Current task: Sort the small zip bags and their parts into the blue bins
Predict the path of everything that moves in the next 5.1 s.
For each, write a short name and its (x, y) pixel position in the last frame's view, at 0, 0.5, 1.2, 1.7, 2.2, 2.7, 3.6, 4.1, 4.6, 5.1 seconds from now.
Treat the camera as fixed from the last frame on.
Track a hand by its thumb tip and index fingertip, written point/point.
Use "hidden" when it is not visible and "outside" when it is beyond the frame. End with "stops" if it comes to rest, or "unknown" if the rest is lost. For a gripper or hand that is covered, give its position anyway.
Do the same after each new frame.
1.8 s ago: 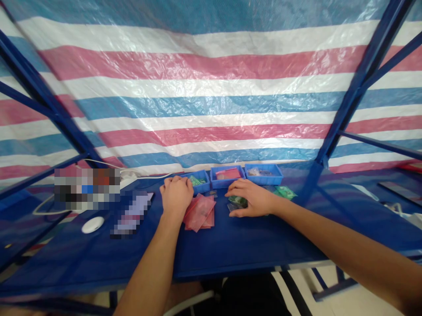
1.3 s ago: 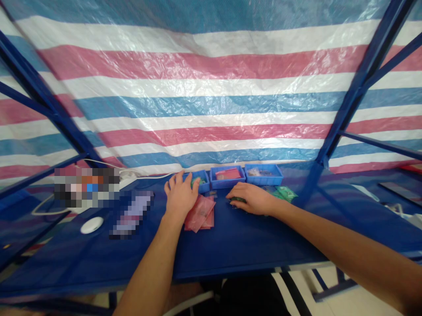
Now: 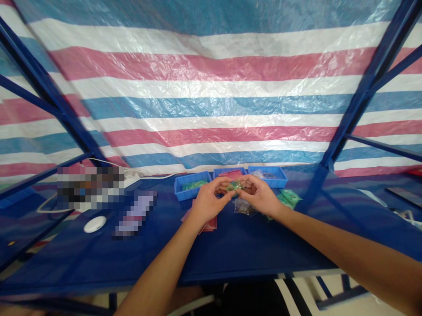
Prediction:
small green zip bag with parts: (235, 185) (234, 185) (232, 182) (228, 185) (234, 183) (229, 182) (233, 182) (235, 184) (267, 161) (251, 169)
right hand: (237, 191)/(236, 183) (237, 190)/(237, 184) (237, 193)/(232, 183) (237, 194)/(233, 191) (238, 188)/(241, 180) (235, 196)/(232, 186) (239, 185)/(236, 184) (240, 184)/(237, 183) (267, 162)/(264, 158) (254, 175)/(247, 165)

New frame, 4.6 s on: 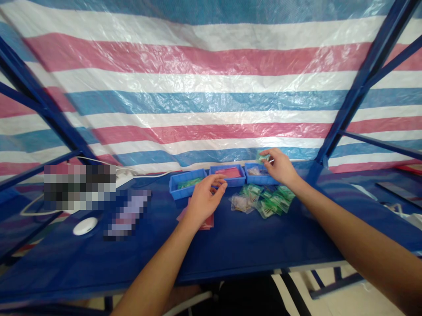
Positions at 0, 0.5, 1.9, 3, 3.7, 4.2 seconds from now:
small green zip bag with parts: (263, 159) (247, 166) (193, 180) hidden hidden hidden
pink zip bag with parts: hidden hidden (198, 212) (202, 193) (226, 190) (228, 183)
left hand: (226, 185)/(227, 178) (226, 189)/(228, 183) (200, 180)/(203, 177) (205, 183)/(217, 178) (226, 187)/(228, 174) (229, 189)/(226, 176)
right hand: (263, 160)/(260, 155) (250, 173)/(243, 162) (233, 207)/(223, 197) (233, 200)/(224, 185) (234, 192)/(232, 186) (234, 190)/(233, 183)

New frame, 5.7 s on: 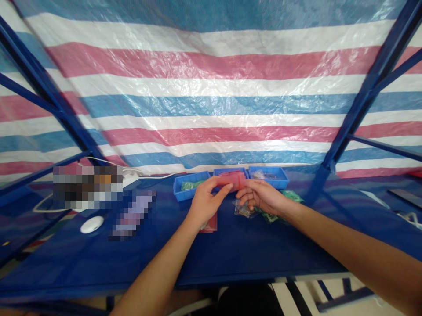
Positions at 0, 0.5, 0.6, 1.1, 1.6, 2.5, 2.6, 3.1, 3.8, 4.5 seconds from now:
left hand: (230, 188)/(233, 185) (231, 186)/(231, 182) (229, 185)/(227, 174) (232, 188)/(236, 184) (230, 186)/(229, 178) (231, 186)/(232, 184) (232, 186)/(233, 185) (238, 193)/(237, 183) (234, 188)/(231, 178) (227, 183)/(223, 172)
right hand: (243, 180)/(240, 192) (241, 184)/(243, 185) (245, 179)/(246, 182) (241, 184)/(236, 184) (241, 185)/(237, 180) (243, 182)/(244, 173) (241, 185)/(240, 179) (243, 182)/(240, 181) (242, 185)/(240, 179) (237, 193)/(237, 188)

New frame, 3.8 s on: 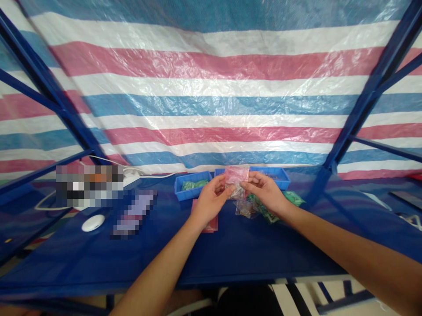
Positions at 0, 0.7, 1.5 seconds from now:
left hand: (236, 188)/(232, 178) (229, 183)/(224, 172) (234, 191)/(236, 185)
right hand: (244, 185)/(242, 179) (238, 193)/(238, 188) (246, 179)/(250, 168)

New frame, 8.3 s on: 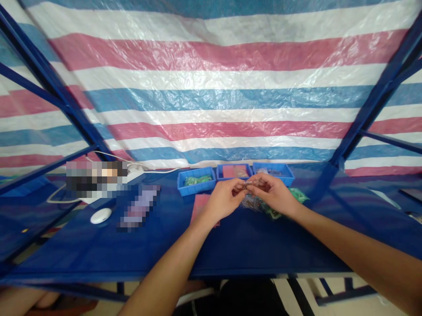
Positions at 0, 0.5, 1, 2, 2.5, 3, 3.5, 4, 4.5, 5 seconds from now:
left hand: (248, 191)/(252, 188) (245, 192)/(249, 188) (245, 196)/(247, 185) (245, 192)/(242, 185) (247, 193)/(243, 183) (249, 195)/(245, 184) (249, 195)/(249, 185) (243, 190)/(241, 186) (244, 189)/(245, 182) (246, 192)/(247, 187)
right hand: (249, 189)/(248, 184) (248, 192)/(248, 190) (247, 194)/(247, 188) (247, 196)/(245, 187) (246, 196)/(247, 187) (246, 200)/(247, 188) (246, 197)/(248, 187) (249, 187)/(251, 183) (247, 195)/(242, 184) (248, 192)/(245, 185)

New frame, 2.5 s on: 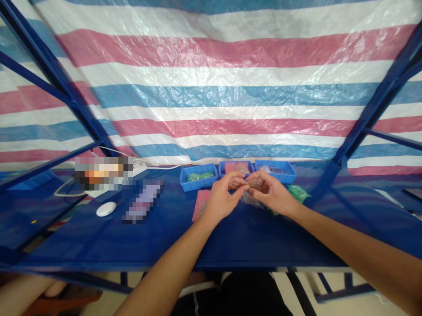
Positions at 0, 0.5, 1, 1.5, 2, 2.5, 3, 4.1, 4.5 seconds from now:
small clear zip bag: (247, 183) (250, 185) (250, 184) (247, 179) (244, 182) (247, 183) (250, 179) (268, 167) (268, 168)
left hand: (248, 188)/(245, 179) (251, 190)/(246, 179) (251, 190)/(251, 180) (245, 185)/(243, 181) (245, 184)/(247, 177) (247, 187)/(249, 182) (248, 187)/(249, 180) (241, 187)/(246, 187) (239, 190)/(241, 185)
right hand: (248, 190)/(248, 182) (248, 194)/(249, 183) (248, 192)/(249, 182) (251, 182)/(253, 179) (248, 190)/(244, 180) (249, 187)/(247, 181) (252, 180)/(253, 176) (271, 168)/(268, 165) (270, 168)/(272, 168)

